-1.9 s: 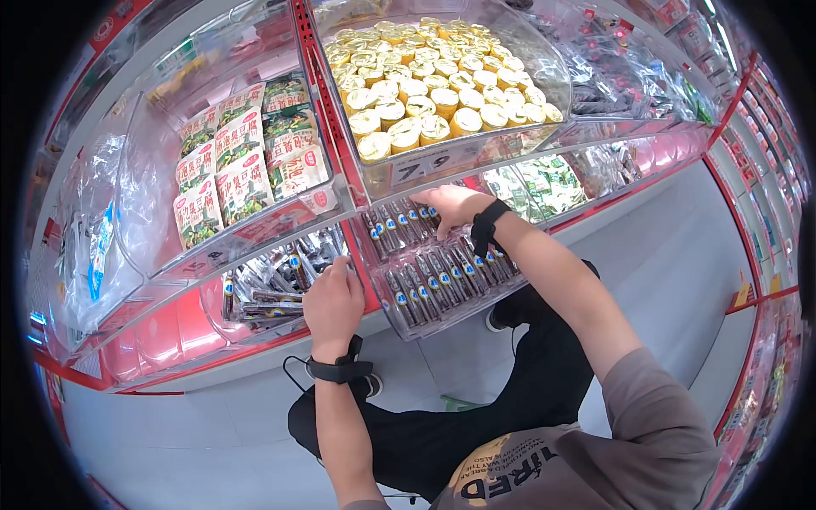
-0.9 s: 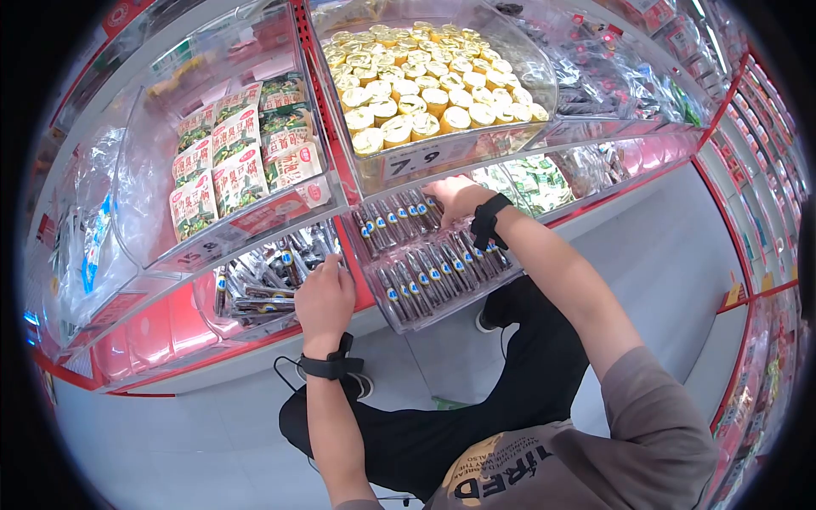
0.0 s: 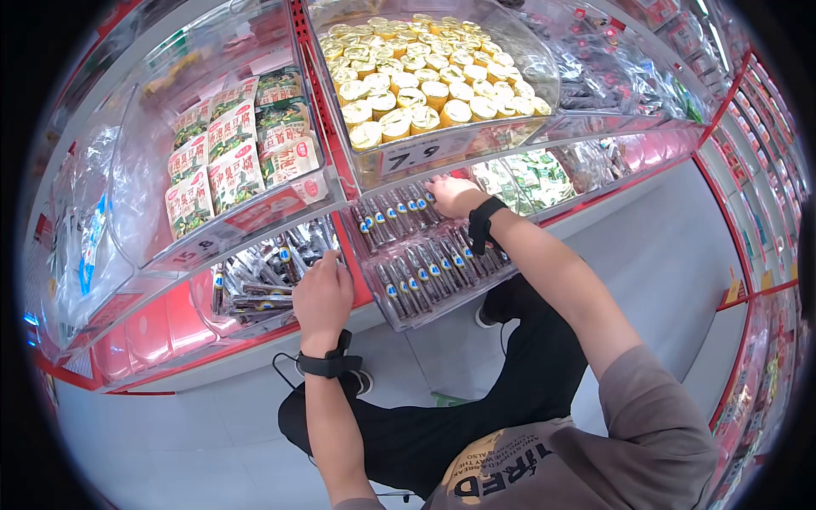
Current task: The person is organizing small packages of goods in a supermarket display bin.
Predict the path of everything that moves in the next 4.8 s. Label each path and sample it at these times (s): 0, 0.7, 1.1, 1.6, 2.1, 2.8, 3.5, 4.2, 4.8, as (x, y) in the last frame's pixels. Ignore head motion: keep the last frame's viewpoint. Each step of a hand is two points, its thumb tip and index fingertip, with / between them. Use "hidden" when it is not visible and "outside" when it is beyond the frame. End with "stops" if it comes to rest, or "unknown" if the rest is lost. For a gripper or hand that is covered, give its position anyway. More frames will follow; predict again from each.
right hand: (438, 206)/(430, 186) (445, 201)/(440, 183) (398, 232)/(372, 218) (383, 228)/(369, 209) (372, 239)/(367, 206) (377, 255)/(363, 206) (379, 233)/(369, 207) (397, 287)/(400, 278) (408, 294)/(405, 273)

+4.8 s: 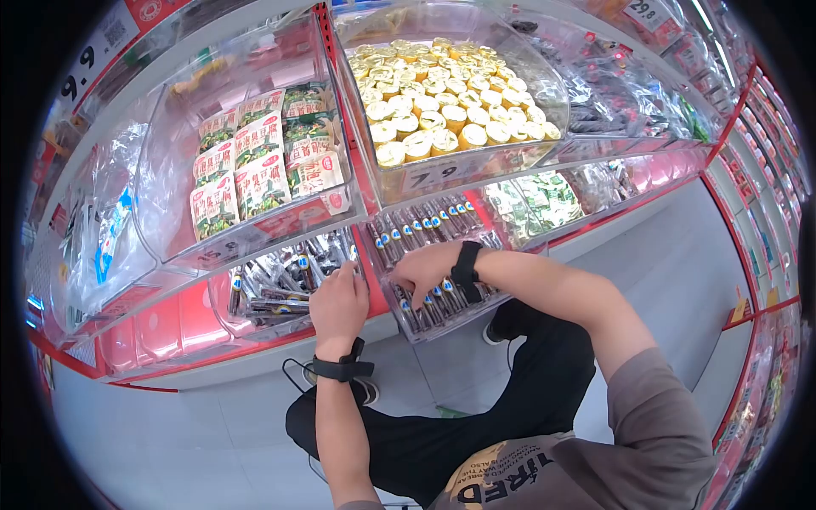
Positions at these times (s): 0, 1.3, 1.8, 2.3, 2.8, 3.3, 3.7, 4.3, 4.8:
dark snack stick in clear wrapper with blue label: hidden hidden hidden hidden hidden hidden (301, 262) (345, 279) (417, 291)
left hand: (357, 278)/(353, 270) (320, 278)/(316, 269) (322, 276)/(318, 269) (320, 276)/(316, 267) (297, 279)/(272, 258) (288, 262)/(268, 254) (296, 273)/(286, 266) (294, 288)/(305, 284) (335, 278)/(337, 267)
right hand: (420, 306)/(418, 287) (485, 244)/(481, 240) (493, 250)/(492, 248) (489, 244)/(489, 244) (485, 249)/(481, 244) (467, 272)/(475, 262) (464, 294)/(473, 288) (382, 280)/(366, 261) (421, 301)/(427, 290)

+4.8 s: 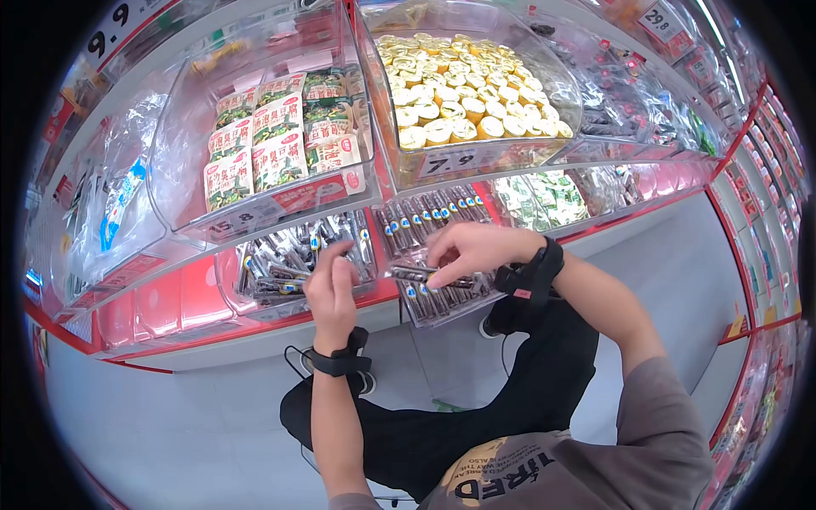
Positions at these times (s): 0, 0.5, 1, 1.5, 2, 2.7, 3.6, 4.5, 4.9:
dark snack stick in clear wrapper with blue label: (427, 275) (423, 287) (416, 298) stops
dark snack stick in clear wrapper with blue label: hidden hidden hidden hidden hidden hidden hidden (351, 267) (370, 268)
left hand: (346, 257)/(349, 247) (349, 262)/(345, 262) (335, 276)/(334, 276) (339, 287)/(337, 288) (324, 289)/(324, 286) (321, 290)/(326, 289) (317, 296)/(318, 290) (309, 264)/(297, 245) (359, 258)/(354, 233)
right hand: (431, 284)/(437, 275) (412, 276)/(428, 280) (409, 292)/(423, 293) (403, 286)/(420, 285) (406, 284)/(423, 285) (420, 269)/(436, 272) (423, 273)/(434, 275) (386, 286)/(373, 261) (391, 294)/(401, 286)

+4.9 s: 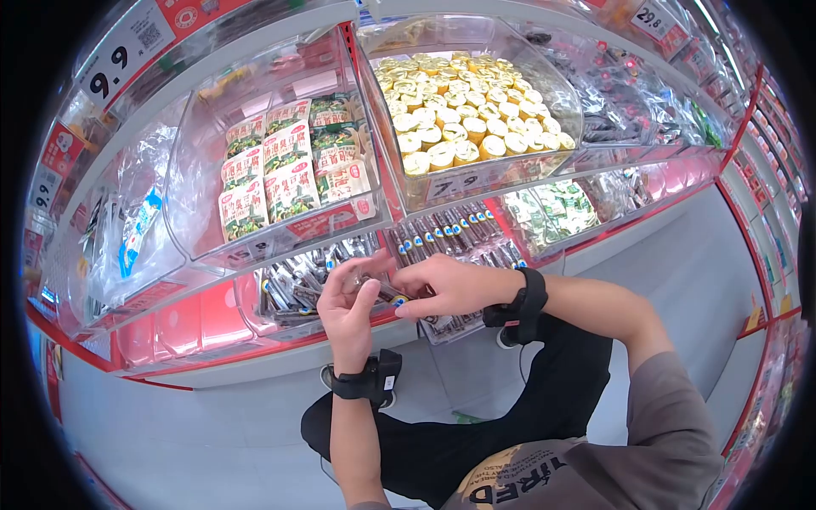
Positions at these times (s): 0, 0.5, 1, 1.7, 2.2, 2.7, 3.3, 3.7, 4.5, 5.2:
dark snack stick in clear wrapper with blue label: (381, 292) (416, 273) (448, 271) (442, 308) (443, 309) (444, 308) (444, 308) hidden hidden hidden
dark snack stick in clear wrapper with blue label: hidden hidden hidden hidden hidden (330, 286) (361, 277) (392, 298) (445, 307) (448, 305)
left hand: (372, 282)/(367, 258) (389, 288)/(385, 278) (364, 284)/(361, 272) (314, 307)/(316, 288) (314, 308)/(320, 293) (320, 301)/(320, 287) (352, 293)/(347, 275) (387, 306)/(376, 277) (346, 283)/(342, 274) (319, 292)/(303, 277)
right hand: (404, 315)/(413, 305) (440, 269)/(432, 262) (433, 255)/(449, 264) (437, 295)/(448, 299) (445, 309)/(457, 314) (449, 308)/(462, 310) (410, 278)/(395, 270) (420, 308)/(417, 298) (444, 295)/(458, 297) (445, 296)/(462, 307)

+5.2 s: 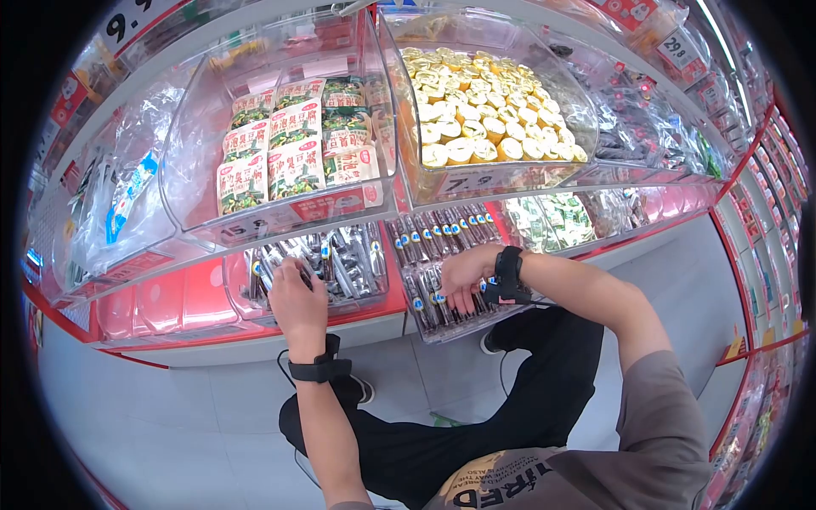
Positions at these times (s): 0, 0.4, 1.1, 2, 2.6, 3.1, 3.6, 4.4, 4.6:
dark snack stick in clear wrapper with blue label: (303, 274) (304, 269) (342, 250) (431, 283) (458, 302) stops
left hand: (312, 279)/(297, 262) (313, 267)/(289, 254) (328, 267)/(316, 257) (378, 278)/(375, 249) (341, 265)/(347, 260) stops
right hand: (440, 295)/(455, 308) (444, 299)/(459, 304) (444, 281)/(457, 287) (443, 289)/(449, 287) (453, 301)/(467, 306) (452, 302)/(464, 303) (444, 296)/(463, 298) (426, 282)/(420, 267) (418, 275)/(411, 262)

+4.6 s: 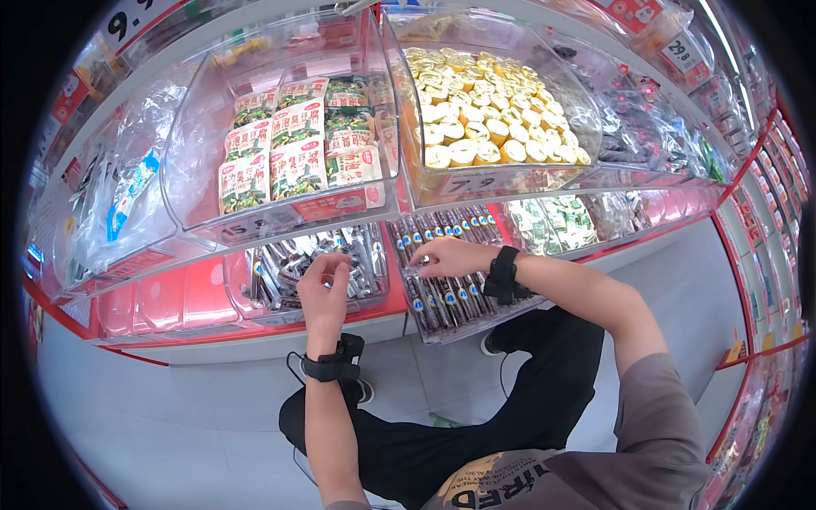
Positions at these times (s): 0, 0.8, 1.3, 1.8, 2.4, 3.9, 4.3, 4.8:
right hand: (420, 276)/(413, 263) (417, 272)/(422, 270) (417, 269)/(420, 267) (416, 265)/(419, 265) (430, 305)/(432, 289) (458, 312)/(467, 310) (430, 301)/(445, 298) (430, 314)/(439, 299)

